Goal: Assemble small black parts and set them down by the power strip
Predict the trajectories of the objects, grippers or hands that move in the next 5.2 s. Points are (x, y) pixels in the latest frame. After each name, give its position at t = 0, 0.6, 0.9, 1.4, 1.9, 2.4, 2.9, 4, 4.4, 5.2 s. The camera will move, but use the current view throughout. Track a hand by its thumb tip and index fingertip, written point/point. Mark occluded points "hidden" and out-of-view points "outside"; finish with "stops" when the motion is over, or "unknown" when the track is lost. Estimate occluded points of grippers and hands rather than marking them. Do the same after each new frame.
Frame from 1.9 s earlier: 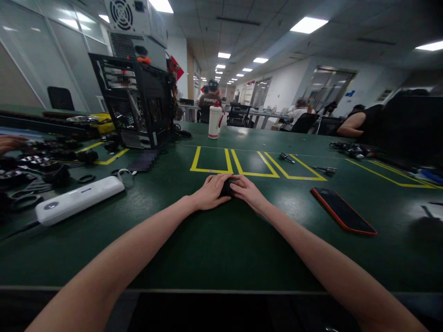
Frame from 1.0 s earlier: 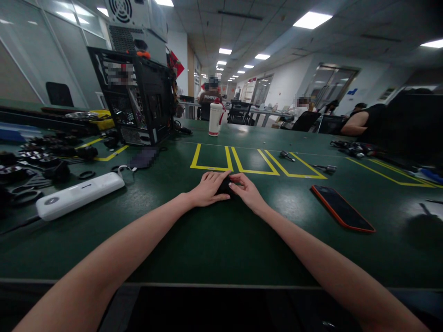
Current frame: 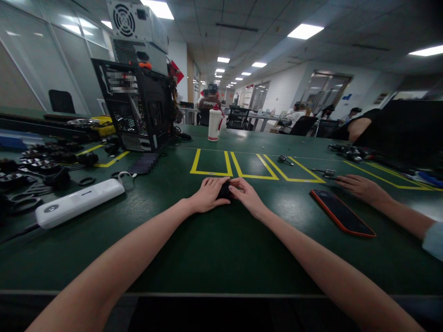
right hand: (231, 188)/(229, 184) (230, 189)/(226, 188) (230, 188)/(227, 191) (229, 196)/(229, 186) (230, 192)/(229, 183) (229, 190)/(227, 188) (229, 193)/(228, 186) (229, 197)/(228, 186) (229, 190)/(227, 182) (228, 192)/(226, 182)

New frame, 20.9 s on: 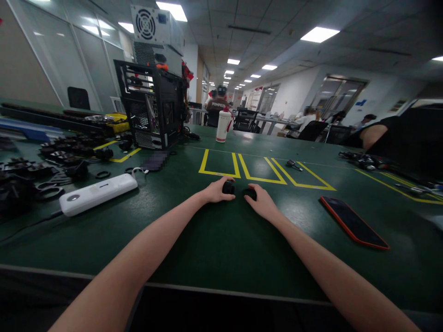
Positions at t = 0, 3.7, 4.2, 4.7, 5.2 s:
right hand: (246, 196)/(248, 185) (289, 240)/(284, 229) (235, 193)/(235, 189) stops

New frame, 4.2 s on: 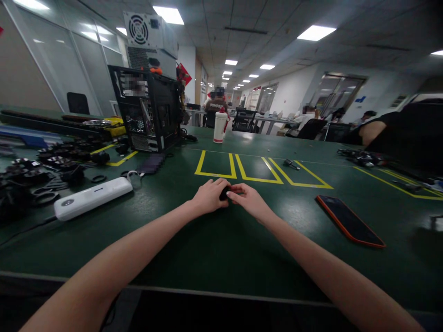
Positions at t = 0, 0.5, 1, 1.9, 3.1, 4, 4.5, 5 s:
left hand: (228, 202)/(230, 190) (230, 201)/(236, 181) (229, 202)/(232, 179) (229, 200)/(232, 176) (227, 200)/(231, 181) stops

